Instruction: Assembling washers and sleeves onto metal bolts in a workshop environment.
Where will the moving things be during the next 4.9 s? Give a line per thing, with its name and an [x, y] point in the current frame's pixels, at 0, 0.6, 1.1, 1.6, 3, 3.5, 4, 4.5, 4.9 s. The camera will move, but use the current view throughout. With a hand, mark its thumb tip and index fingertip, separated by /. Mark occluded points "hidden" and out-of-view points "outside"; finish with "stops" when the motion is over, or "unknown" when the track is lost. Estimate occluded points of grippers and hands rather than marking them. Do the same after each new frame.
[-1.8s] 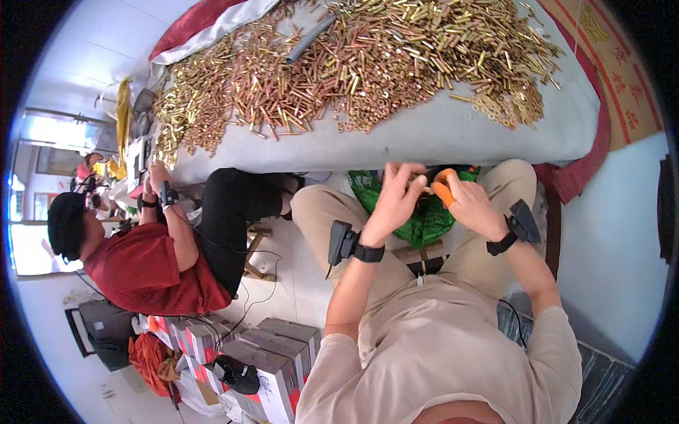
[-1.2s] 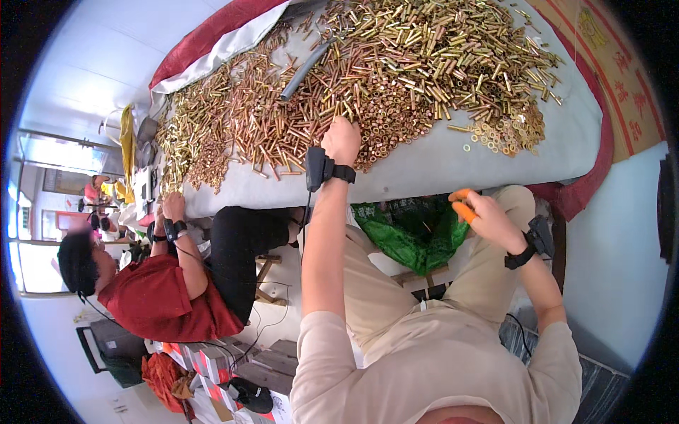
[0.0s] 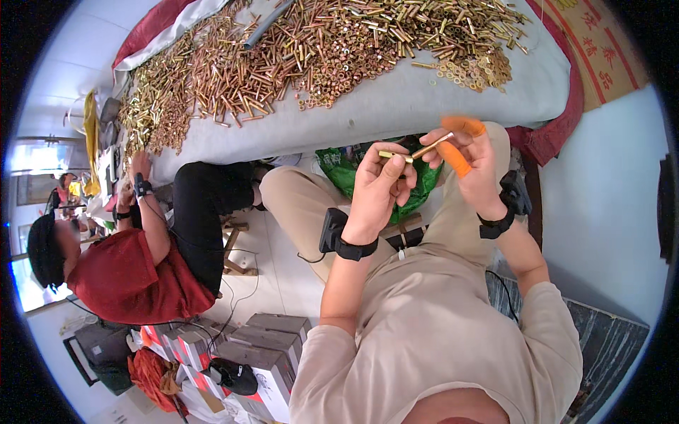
copper-toned bolt: [432, 146] [432, 146] [400, 152] [392, 148] [379, 143] [394, 156] [405, 162] stops
brass sleeve: [395, 157] [414, 157] [399, 153] [390, 150] [378, 144] [392, 158] [404, 163] stops
flat brass washer: hidden hidden [435, 80] [405, 130] [385, 131] [399, 146] [409, 160] [415, 162] [414, 162]
small hex nut: hidden hidden hidden hidden [396, 75] [404, 141] [414, 157] stops
left hand: [398, 154]/[405, 152] [417, 165]/[412, 154] [402, 156]/[397, 150] [396, 150]/[390, 143] [386, 146]/[378, 138] [399, 155]/[393, 149] [402, 164]/[400, 166] stops
right hand: [444, 147]/[445, 123] [443, 148]/[442, 129] [438, 99]/[436, 86] [413, 125]/[407, 121] [399, 80]/[402, 75] [414, 147]/[410, 132] [420, 164]/[413, 150] stops

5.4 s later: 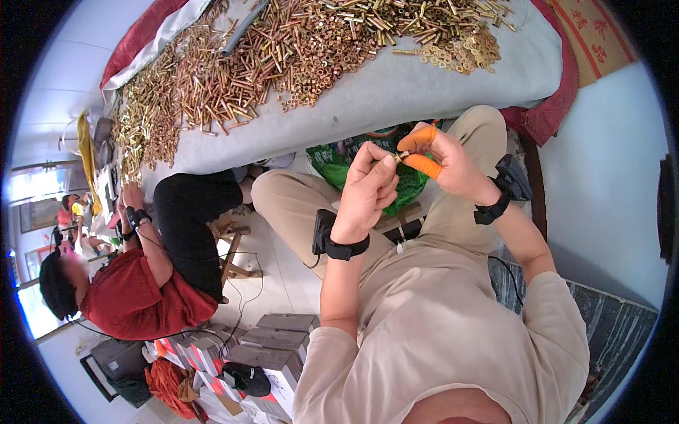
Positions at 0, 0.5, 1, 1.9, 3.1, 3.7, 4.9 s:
brass sleeve: [393, 159] [401, 155] [393, 158] [401, 149] hidden hidden hidden
flat brass washer: [400, 156] [409, 149] [400, 152] [417, 145] hidden hidden hidden
small hex nut: [405, 154] [413, 146] [403, 150] [420, 143] hidden hidden hidden
brass sleeve: [404, 52] [404, 52] [404, 52] [404, 52] [404, 52] [405, 51] [404, 139]
left hand: [390, 157]/[382, 167] [404, 155]/[400, 160] [395, 156]/[392, 161] [390, 157]/[389, 150] [302, 81]/[290, 84] [293, 77]/[282, 85] [387, 146]/[383, 144]
right hand: [408, 161]/[404, 146] [409, 154]/[395, 140] [426, 164]/[399, 149] [423, 144]/[422, 136] [431, 138]/[423, 129] [420, 59]/[415, 52] [417, 146]/[406, 131]

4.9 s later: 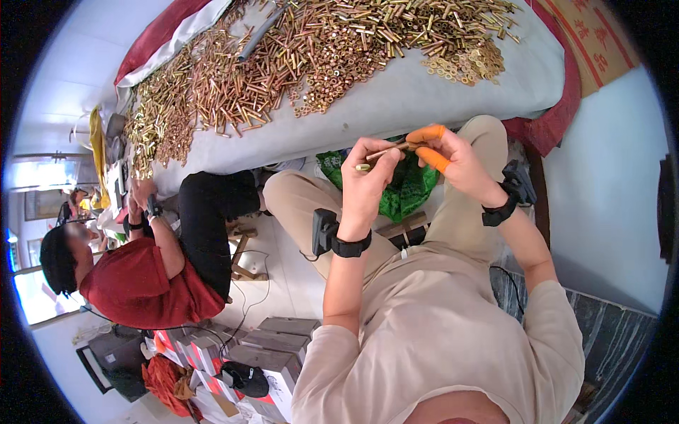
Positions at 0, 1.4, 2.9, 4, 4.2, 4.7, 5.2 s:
copper-toned bolt: [383, 153] [387, 147] [371, 147] [402, 156] [383, 154] [394, 157] [403, 148]
brass sleeve: [410, 145] [386, 147] [367, 147] [399, 157] [382, 156] [392, 157] [404, 146]
flat brass washer: hidden [397, 131] [377, 135] [407, 151] [388, 149] [400, 154] [418, 144]
small hex nut: hidden hidden [388, 104] [411, 148] [390, 146] [404, 151] [422, 143]
copper-toned bolt: [363, 166] [373, 162] [365, 167] [386, 179] [376, 174] [369, 175] [378, 172]
left hand: [393, 152]/[389, 150] [388, 142]/[388, 144] [378, 148]/[369, 138] [408, 156]/[402, 158] [387, 150]/[384, 151] [390, 154]/[387, 158] [400, 154]/[401, 148]
right hand: [422, 152]/[412, 139] [405, 121]/[401, 117] [391, 108]/[390, 104] [405, 148]/[391, 144] [410, 151]/[389, 141] [418, 159]/[411, 133] [425, 145]/[423, 139]

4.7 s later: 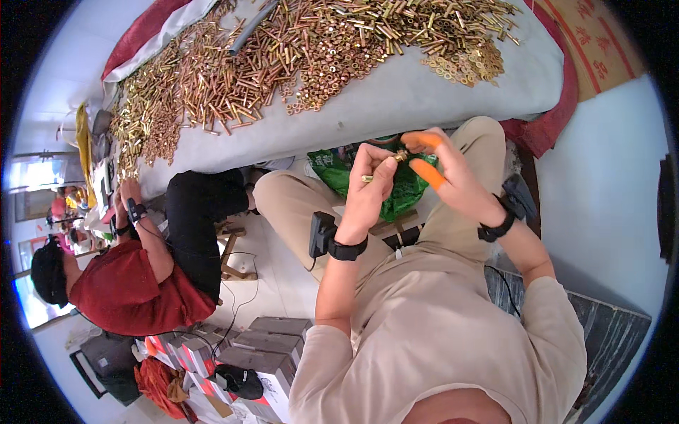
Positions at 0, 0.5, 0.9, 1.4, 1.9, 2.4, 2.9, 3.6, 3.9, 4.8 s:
brass sleeve: [393, 160] [404, 149] [401, 154] hidden hidden hidden hidden hidden hidden hidden
flat brass washer: [400, 156] [418, 146] [413, 154] hidden hidden hidden hidden hidden hidden hidden
small hex nut: [404, 154] [422, 144] [417, 154] hidden hidden hidden hidden hidden hidden hidden
copper-toned bolt: [367, 178] [376, 174] [380, 176] [382, 150] [378, 160] [375, 157] [368, 146] [378, 150] [383, 161] [399, 174]
brass sleeve: hidden hidden hidden hidden hidden hidden [384, 139] [408, 156] [412, 155] [410, 170]
copper-toned bolt: hidden hidden hidden hidden hidden hidden hidden [345, 166] [355, 175] [385, 183]
left hand: [390, 157]/[386, 160] [399, 156]/[400, 150] [395, 159]/[387, 148] [385, 156]/[393, 155] [383, 167]/[389, 163] [383, 163]/[386, 162] [382, 146]/[381, 144] [366, 159]/[367, 154] [377, 168]/[377, 160] [403, 175]/[400, 168]
right hand: [419, 162]/[412, 135] [425, 147]/[422, 140] [433, 108]/[432, 105] [438, 55]/[440, 49] [440, 51]/[439, 49] [444, 50]/[444, 42] [404, 150]/[395, 136] [419, 161]/[410, 145] [423, 161]/[414, 147] [425, 159]/[414, 129]

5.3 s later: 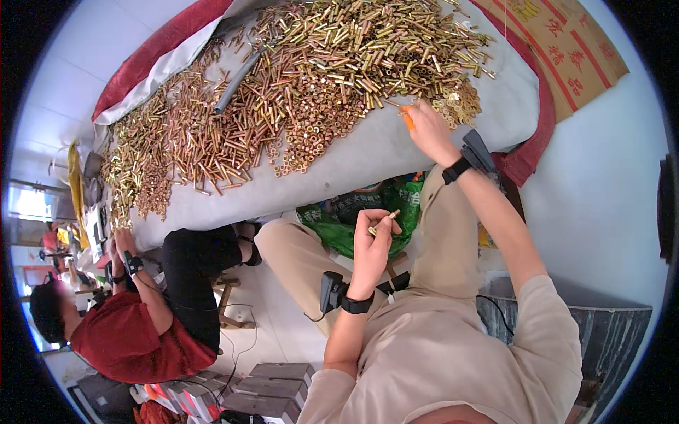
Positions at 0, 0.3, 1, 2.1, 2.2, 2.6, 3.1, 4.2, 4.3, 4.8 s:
copper-toned bolt: [384, 222] [377, 224] [373, 222] [360, 215] [353, 215] [368, 216] [387, 225] [377, 227] hidden hidden
brass sleeve: [388, 218] [382, 219] [378, 213] [361, 214] [354, 214] [369, 215] [389, 224] hidden hidden hidden
flat brass washer: hidden [403, 107] [385, 202] [365, 209] [355, 209] [371, 212] [393, 221] hidden hidden hidden
small hex nut: hidden hidden hidden [361, 119] [359, 139] [374, 205] [396, 212] hidden hidden hidden
copper-toned bolt: [372, 230] [365, 231] [365, 234] hidden hidden [350, 237] [370, 239] [365, 237] [375, 226] [366, 230]
left hand: [389, 217]/[390, 216] [382, 219]/[383, 219] [376, 215]/[377, 212] [354, 215]/[360, 210] [344, 213]/[351, 211] [363, 217]/[366, 219] [387, 223]/[387, 224] [383, 224]/[383, 225] [385, 216]/[383, 213] [360, 213]/[368, 208]
right hand: [408, 120]/[407, 113] [405, 117]/[405, 111] [395, 209]/[390, 197] [365, 123]/[367, 118] [359, 145]/[361, 141] [382, 209]/[379, 199] [395, 215]/[391, 204] [395, 215]/[390, 209] [395, 195]/[393, 192] [398, 107]/[405, 102]

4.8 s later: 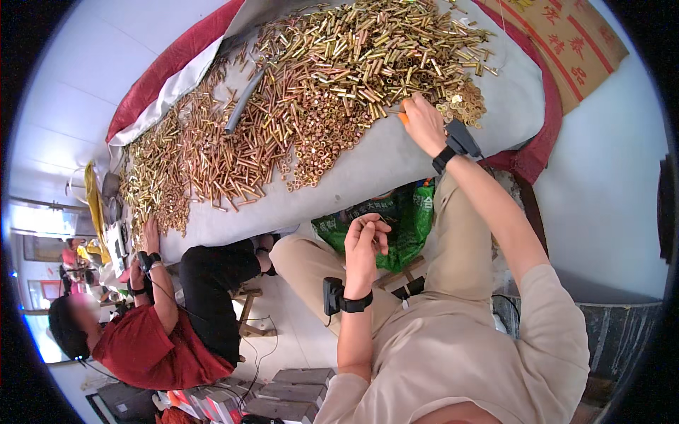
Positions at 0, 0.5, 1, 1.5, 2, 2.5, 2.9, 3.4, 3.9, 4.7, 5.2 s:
copper-toned bolt: [376, 237] [371, 222] [363, 211] [367, 226] [374, 229] [378, 224] [369, 221] [361, 220] [359, 219] [360, 216] [365, 218]
brass sleeve: hidden hidden [396, 122] [383, 211] [381, 220] [381, 221] [372, 217] [365, 216] stops
flat brass washer: hidden hidden hidden hidden hidden [411, 117] [411, 117] [365, 167] [367, 208] [356, 211] [360, 219]
left hand: [369, 222]/[377, 216] [377, 218]/[384, 217] [365, 218]/[367, 208] [376, 223]/[372, 215] [383, 233]/[372, 217] [384, 221]/[386, 215] [373, 219]/[373, 216] [361, 216]/[365, 215] [356, 216]/[362, 211] [360, 217]/[357, 216] [364, 217]/[361, 216]
right hand: [402, 113]/[408, 108] [417, 123]/[416, 119] [400, 130]/[396, 122] [398, 207]/[384, 198] [401, 211]/[391, 201] [411, 139]/[409, 127] [400, 139]/[393, 121] [372, 164]/[372, 163] [379, 206]/[373, 199] [361, 141]/[363, 135] [368, 138]/[371, 133]

